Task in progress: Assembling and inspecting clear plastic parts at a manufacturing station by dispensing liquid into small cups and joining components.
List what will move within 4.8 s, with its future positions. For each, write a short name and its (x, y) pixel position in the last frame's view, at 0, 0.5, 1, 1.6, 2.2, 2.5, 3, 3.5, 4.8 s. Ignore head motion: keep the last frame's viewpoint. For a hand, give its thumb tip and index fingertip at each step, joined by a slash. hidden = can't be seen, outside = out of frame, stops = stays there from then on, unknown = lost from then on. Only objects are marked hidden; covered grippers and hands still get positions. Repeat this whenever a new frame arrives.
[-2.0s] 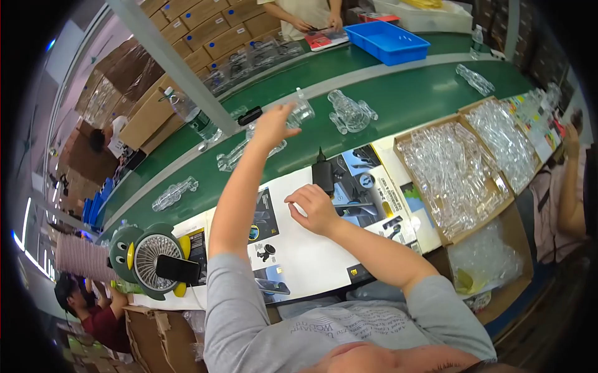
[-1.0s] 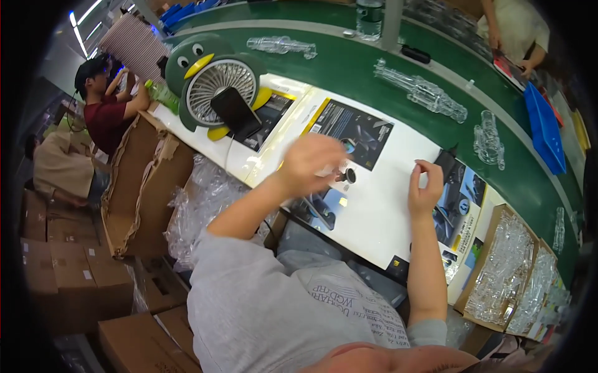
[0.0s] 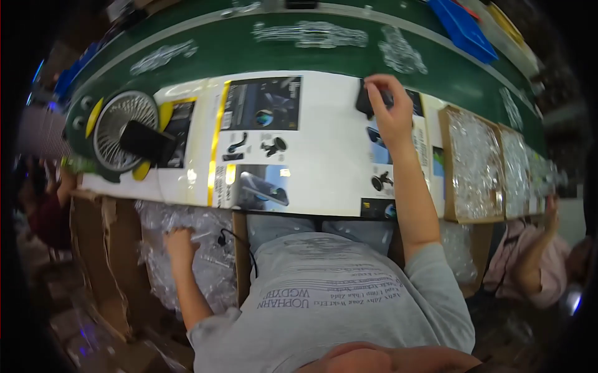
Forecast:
black glue bottle: (365, 97) (371, 95) (381, 85) (396, 100) (385, 95) (390, 94) (390, 97) (395, 93) (389, 105)
clear plastic cup-shaped legs piece: hidden (214, 229) (270, 127) (286, 97) (287, 97) (286, 95) (290, 97) (298, 99) (291, 99)
left hand: (196, 246)/(191, 233) (215, 247)/(210, 223) (273, 136)/(272, 119) (306, 102)/(292, 82) (306, 104)/(288, 80) (303, 103)/(287, 79) (305, 106)/(291, 79) (312, 110)/(301, 85) (305, 105)/(294, 80)
right hand: (371, 88)/(371, 84) (381, 103)/(364, 88) (374, 88)/(383, 70) (404, 95)/(400, 80) (396, 96)/(392, 83) (412, 91)/(399, 77) (409, 97)/(400, 79) (417, 103)/(406, 74) (392, 97)/(391, 82)

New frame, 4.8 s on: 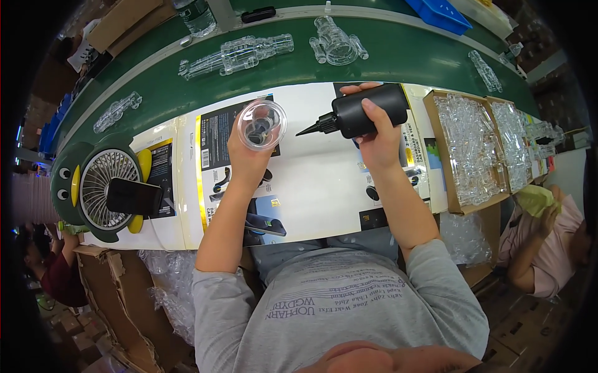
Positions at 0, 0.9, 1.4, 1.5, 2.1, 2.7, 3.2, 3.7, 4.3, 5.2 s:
clear plastic cup-shaped legs piece: (262, 126) (267, 130) (271, 132) (271, 132) (274, 133) (275, 129) (275, 122) (275, 124) (276, 131) (274, 149)
right hand: (367, 102)/(363, 84) (366, 102)/(360, 85) (370, 100)/(362, 84) (369, 100)/(362, 84) (373, 96)/(369, 81) (375, 96)/(371, 80) stops

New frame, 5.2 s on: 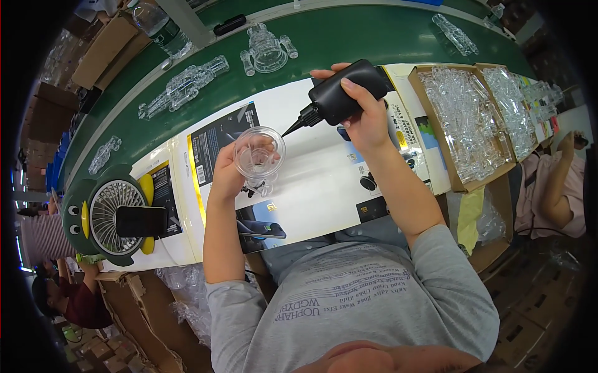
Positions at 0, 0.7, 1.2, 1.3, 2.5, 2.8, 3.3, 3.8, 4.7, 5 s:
black glue bottle: (344, 94) (342, 97) (342, 98) (340, 98) (330, 108) (328, 111) (329, 107) (326, 87) (314, 97) (314, 97)
clear plastic cup-shaped legs piece: (259, 157) (258, 163) (262, 172) (263, 174) (280, 198) (283, 201) (279, 196) (240, 142) (237, 66) (247, 47)
clear plastic robot torso with arms: (267, 50) (267, 50) (267, 50) (267, 50) (267, 50) (267, 50) (267, 50) (267, 50) (267, 50) (204, 68)
left hand: (249, 148)/(265, 139) (246, 153)/(267, 150) (251, 163)/(272, 157) (251, 165)/(272, 160) (273, 181)/(290, 188) (277, 183)/(295, 190) (272, 182)/(291, 186) (221, 130)/(237, 119) (215, 120)/(217, 117) (229, 118)/(220, 112)
right hand: (347, 82)/(335, 67) (348, 81)/(332, 68) (347, 83)/(330, 70) (345, 83)/(329, 72) (334, 96)/(314, 83) (331, 99)/(311, 85) (333, 94)/(314, 80) (335, 99)/(319, 78) (231, 63)/(229, 67) (238, 40)/(233, 48)

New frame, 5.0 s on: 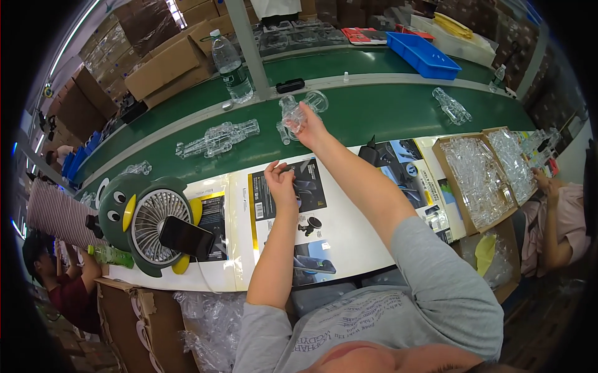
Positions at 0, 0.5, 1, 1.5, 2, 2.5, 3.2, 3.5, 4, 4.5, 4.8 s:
clear plastic cup-shaped legs piece: (308, 110) (356, 169) (322, 219) (338, 196) (337, 200) (339, 197) (359, 204) (353, 211) (356, 228) (359, 218) (360, 217)
clear plastic robot torso with arms: (292, 117) (340, 127) (318, 165) (301, 167) (317, 169) (326, 168) (375, 180) (370, 187) (387, 166) (405, 154) (403, 153)
left hand: (288, 168)/(279, 161) (279, 170)/(286, 157) (268, 168)/(283, 159) (244, 168)/(256, 155) (257, 170)/(269, 155) (264, 169)/(273, 157) (293, 222)/(279, 171) (275, 200)/(270, 167) (275, 136)/(268, 125) (308, 111)/(283, 106) (306, 109)/(284, 106)
right hand: (303, 102)/(296, 107) (346, 179)/(342, 159) (339, 220)/(327, 202) (338, 210)/(336, 185) (337, 214)/(333, 188) (339, 213)/(335, 183) (339, 223)/(336, 195) (339, 229)/(333, 203) (343, 234)/(322, 219) (340, 224)/(322, 204) (346, 221)/(327, 203)

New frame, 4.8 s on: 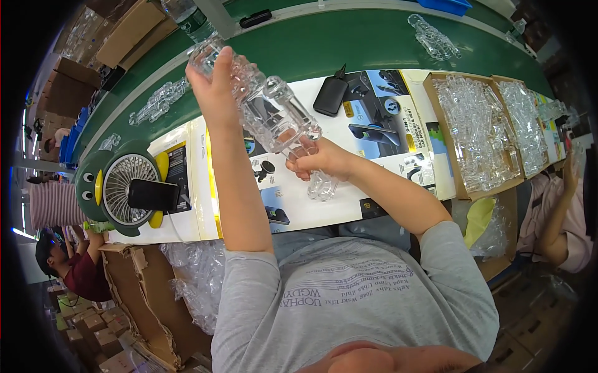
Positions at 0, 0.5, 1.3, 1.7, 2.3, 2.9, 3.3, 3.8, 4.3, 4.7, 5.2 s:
clear plastic cup-shaped legs piece: (311, 166) (316, 162) (324, 163) (317, 167) (288, 201) (295, 159) (325, 52) (325, 30) (304, 41) stops
clear plastic robot torso with arms: (263, 101) (269, 93) (273, 91) (267, 96) (227, 240) (224, 179) (278, 54) (288, 41) (259, 52) stops
left hand: (228, 48)/(213, 48) (246, 48)/(214, 48) (243, 49)/(213, 47) (220, 62)/(203, 53) (192, 315)/(134, 268) (162, 215)/(139, 159) (216, 168)/(204, 155) (193, 262)/(185, 255) (217, 265)/(215, 259) (236, 279)/(227, 281) (194, 297)/(180, 276)
right hand: (298, 168)/(280, 147) (315, 154)/(283, 152) (319, 148)/(288, 153) (308, 161)/(286, 153) (292, 197)/(275, 184) (290, 175)/(283, 145) (325, 68)/(325, 42) (331, 44)/(321, 22) (349, 56)/(322, 50) (352, 101)/(320, 99) (343, 96)/(316, 85)

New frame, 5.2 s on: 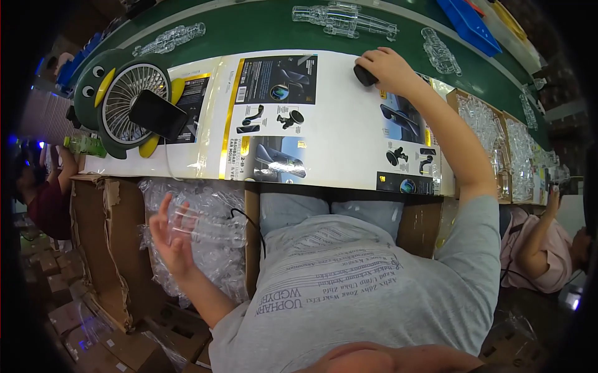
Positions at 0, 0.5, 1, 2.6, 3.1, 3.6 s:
black glue bottle: (368, 72) (406, 46) (414, 52) hidden (416, 60) (418, 59)
clear plastic cup-shaped legs piece: (204, 225) (307, 71) (328, 70) hidden hidden (337, 86)
left hand: (178, 238)/(165, 211) (326, 79)/(288, 33) (347, 86)/(312, 41) unknown
right hand: (380, 82)/(360, 64) (429, 29)/(425, 19) (451, 30)/(428, 27) unknown

